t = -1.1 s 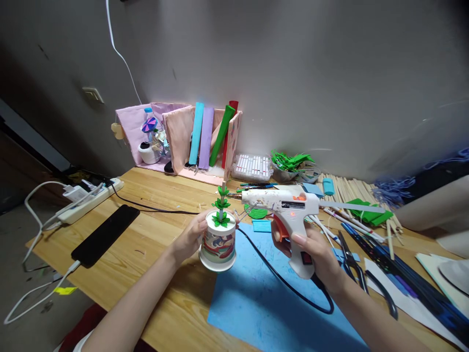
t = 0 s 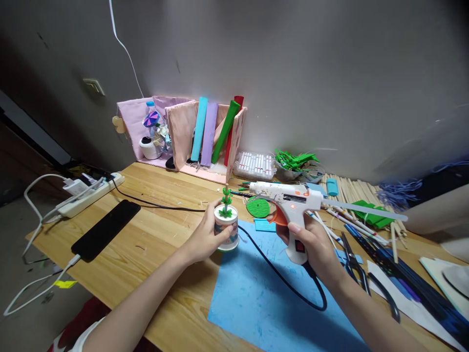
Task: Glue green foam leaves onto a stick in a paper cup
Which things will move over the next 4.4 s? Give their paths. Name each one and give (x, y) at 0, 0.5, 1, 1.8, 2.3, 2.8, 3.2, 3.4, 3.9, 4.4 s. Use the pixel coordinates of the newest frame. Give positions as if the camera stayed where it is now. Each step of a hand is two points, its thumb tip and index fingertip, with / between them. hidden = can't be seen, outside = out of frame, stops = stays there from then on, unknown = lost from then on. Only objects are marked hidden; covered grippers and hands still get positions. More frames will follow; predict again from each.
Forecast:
white hot glue gun: (292, 202) (290, 207) (286, 211) (278, 217) (275, 217) (275, 217) (278, 216) (281, 216) (282, 217) (285, 217)
left hand: (234, 226)/(225, 203) (236, 226)/(216, 207) (236, 226)/(223, 214) (235, 223)/(220, 213) (235, 223)/(221, 213) (235, 223)/(221, 214) (236, 225)/(222, 211) (236, 226)/(222, 209) (236, 226)/(223, 210) (237, 226)/(226, 211)
right hand: (284, 220)/(280, 219) (282, 227)/(278, 228) (278, 231)/(269, 230) (271, 242)/(265, 241) (269, 241)/(265, 242) (270, 241)/(266, 244) (273, 241)/(270, 246) (273, 241)/(271, 246) (275, 242)/(273, 247) (276, 242)/(276, 247)

